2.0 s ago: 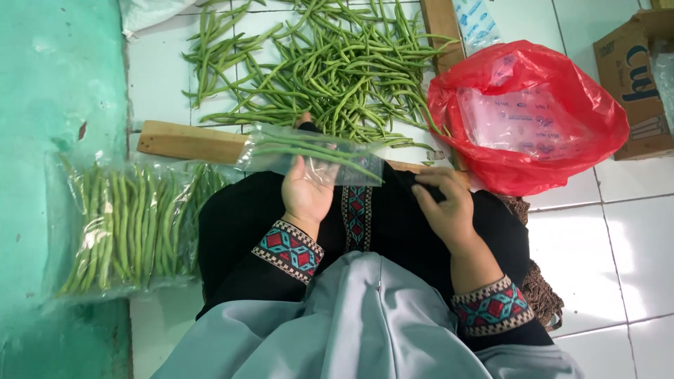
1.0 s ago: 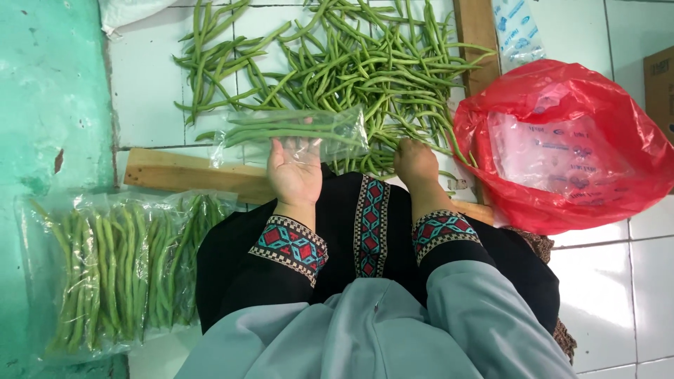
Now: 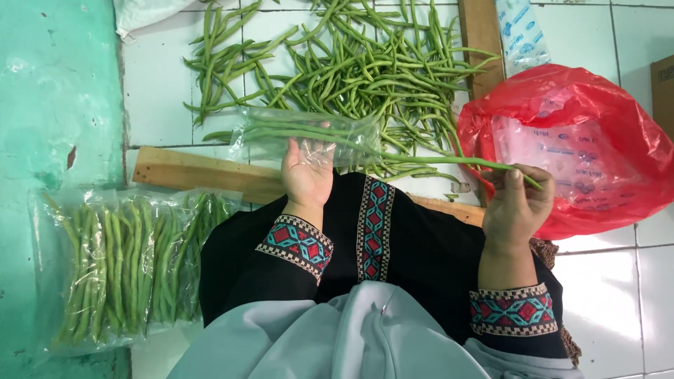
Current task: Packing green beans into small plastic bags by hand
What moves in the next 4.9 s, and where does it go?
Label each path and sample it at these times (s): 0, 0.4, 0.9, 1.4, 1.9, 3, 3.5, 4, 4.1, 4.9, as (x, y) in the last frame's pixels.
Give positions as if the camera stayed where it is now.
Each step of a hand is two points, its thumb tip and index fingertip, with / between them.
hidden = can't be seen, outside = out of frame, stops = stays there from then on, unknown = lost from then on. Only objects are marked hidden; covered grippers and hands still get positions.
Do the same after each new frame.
clear plastic bag of green beans: (305, 137) (332, 142) (349, 144) (343, 143) (296, 134) (298, 132) (300, 137) (311, 138) (317, 138) (325, 143)
single green bean: (461, 161) (415, 159) (362, 146) hidden hidden hidden hidden hidden hidden hidden
single green bean: hidden hidden hidden hidden hidden (410, 138) (466, 160) (451, 168) (440, 169) (395, 169)
left hand: (292, 137)/(306, 124) (324, 146)/(335, 137) (343, 145)/(350, 151) (335, 139)/(346, 146) (269, 128)/(286, 140) (283, 133)/(295, 127) (284, 138)/(298, 128) (299, 139)/(313, 128) (302, 138)/(316, 129) (308, 146)/(326, 135)
right hand: (515, 172)/(520, 172) (461, 168)/(469, 167) (399, 185)/(403, 181) (403, 187)/(408, 171) (399, 170)/(400, 163) (445, 148)/(449, 137) (537, 193)/(540, 187) (523, 196)/(528, 192) (514, 194)/(516, 188) (466, 190)/(465, 184)

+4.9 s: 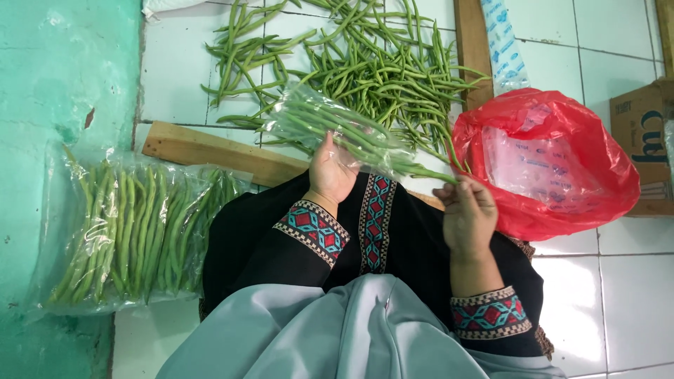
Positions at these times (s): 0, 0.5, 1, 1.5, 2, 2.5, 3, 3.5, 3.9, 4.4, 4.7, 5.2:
clear plastic bag of green beans: (342, 132) (363, 139) (351, 128) (355, 135) (354, 130) (355, 129) (324, 120) (335, 106) (323, 112) (327, 111) (328, 112) (324, 126)
left hand: (327, 132)/(344, 124) (344, 138)/(366, 135) (342, 130)/(356, 123) (362, 144)/(367, 135) (372, 141)/(368, 129) (367, 140)/(362, 124) (320, 121)/(324, 108) (324, 107)/(332, 88) (309, 114)/(322, 94) (314, 112)/(326, 96) (314, 115)/(325, 98) (308, 134)/(333, 119)
right hand: (464, 185)/(463, 179) (414, 191)/(419, 180) (408, 189)/(413, 166) (404, 186)/(407, 181) (408, 184)/(406, 170) (401, 190)/(403, 189) (428, 132)/(430, 128) (423, 127)/(425, 117) (424, 137)/(427, 122) (423, 138)/(425, 129) (442, 123)/(448, 116) (549, 177)/(551, 176)

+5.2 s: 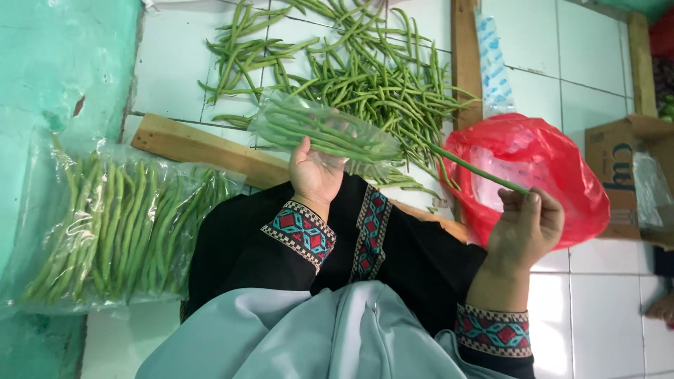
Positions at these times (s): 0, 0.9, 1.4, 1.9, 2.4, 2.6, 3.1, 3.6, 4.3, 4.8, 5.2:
clear plastic bag of green beans: (324, 130) (363, 200) (387, 223) (408, 241) (410, 246) (412, 245) (391, 222) (343, 112) (272, 88) stops
single green bean: (479, 172) (487, 250) (452, 242) hidden hidden hidden hidden hidden hidden hidden hidden
left hand: (308, 137)/(334, 124) (329, 199)/(363, 173) (359, 216)/(385, 196) (382, 230)/(411, 215) (381, 233)/(411, 215) (390, 242)/(417, 218) (377, 216)/(396, 207) (313, 112)/(331, 95) (239, 98)/(255, 77) stops
right hand: (534, 194)/(537, 193) (567, 287)/(573, 284) (505, 278)/(525, 285) (474, 287)/(492, 285) (468, 295)/(478, 281) (468, 293)/(476, 282) (455, 267)/(457, 255) (418, 211)/(423, 202) (382, 148)/(383, 141) (422, 128)/(427, 115) (404, 134)/(410, 122)

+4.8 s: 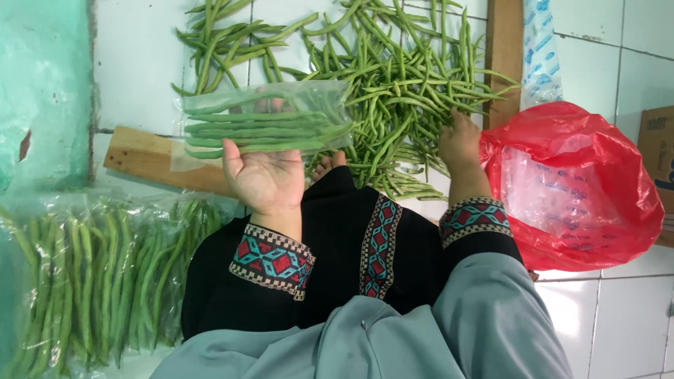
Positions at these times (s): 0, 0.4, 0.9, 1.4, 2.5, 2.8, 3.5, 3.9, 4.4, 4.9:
clear plastic bag of green beans: (263, 123) (264, 123) (256, 124) (258, 125) (284, 132) (300, 174) (359, 254) (403, 289) (413, 288) (418, 289)
single green bean: hidden hidden hidden hidden (443, 174) (513, 216) (531, 307) (478, 286) hidden hidden
left hand: (226, 139)/(243, 109) (223, 141)/(239, 108) (213, 145)/(226, 111) (217, 145)/(231, 112) (246, 148)/(259, 108) (262, 185)/(281, 135) (327, 261)/(362, 229) (388, 296)/(408, 260) (401, 294)/(424, 265) (412, 298)/(439, 266)
right hand: (446, 127)/(452, 111) (424, 140)/(432, 126) (352, 152)/(350, 134) (367, 144)/(371, 149) (469, 191)/(478, 186) (590, 269)/(590, 273) (600, 368)/(597, 367) (545, 343)/(541, 331) (496, 336)/(500, 328) (478, 325)/(491, 316)

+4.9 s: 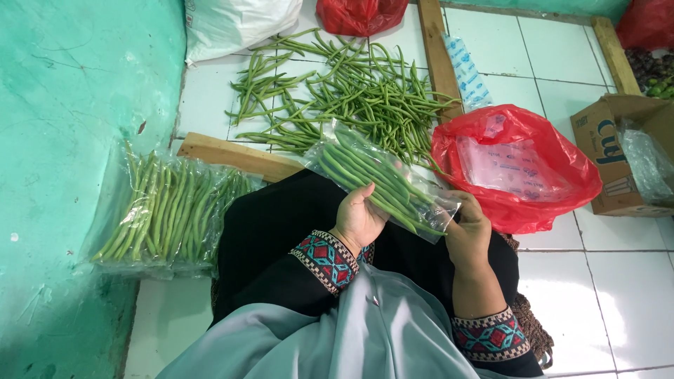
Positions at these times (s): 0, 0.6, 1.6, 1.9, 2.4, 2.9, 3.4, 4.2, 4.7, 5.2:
clear plastic bag of green beans: (381, 181) (374, 176) (436, 215) (413, 224) (398, 227) (392, 233) (379, 233) (377, 231) (381, 238) (390, 247)
left hand: (375, 177)/(393, 163) (362, 176)/(376, 164) (371, 237)/(383, 240) (390, 251)/(394, 231) (389, 238)/(391, 231) (391, 243)/(390, 235) (377, 206)/(383, 206) (379, 232)/(379, 221) (384, 221)/(384, 216) (376, 265)/(377, 242)
right hand: (430, 207)/(438, 199) (391, 251)/(399, 215) (471, 192)/(457, 183) (436, 205)/(419, 195) (396, 222)/(400, 212) (404, 220)/(409, 208) (382, 220)/(386, 207) (390, 221)/(391, 223) (392, 223)/(394, 216) (410, 241)/(408, 235)

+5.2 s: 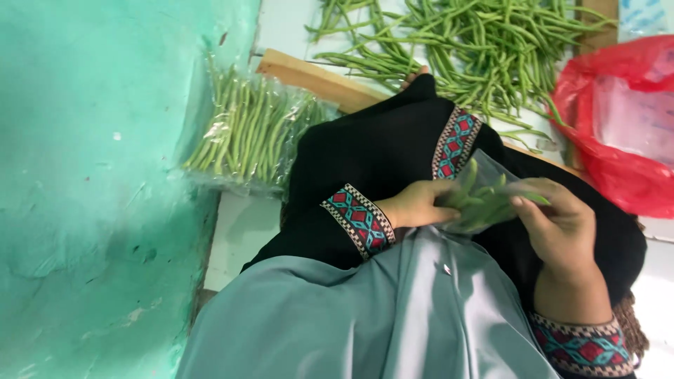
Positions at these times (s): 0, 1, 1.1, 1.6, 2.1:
clear plastic bag of green beans: (482, 200) (331, 110) (286, 110) (207, 110) (210, 120)
left hand: (458, 217)/(463, 192) (291, 150)/(287, 130) (246, 142)/(246, 121) (223, 157)/(206, 140) (249, 188)/(222, 168)
right hand: (514, 198)/(513, 191) (371, 90)/(368, 83) (324, 75)/(322, 71) (232, 64)/(235, 65) (220, 87)/(237, 68)

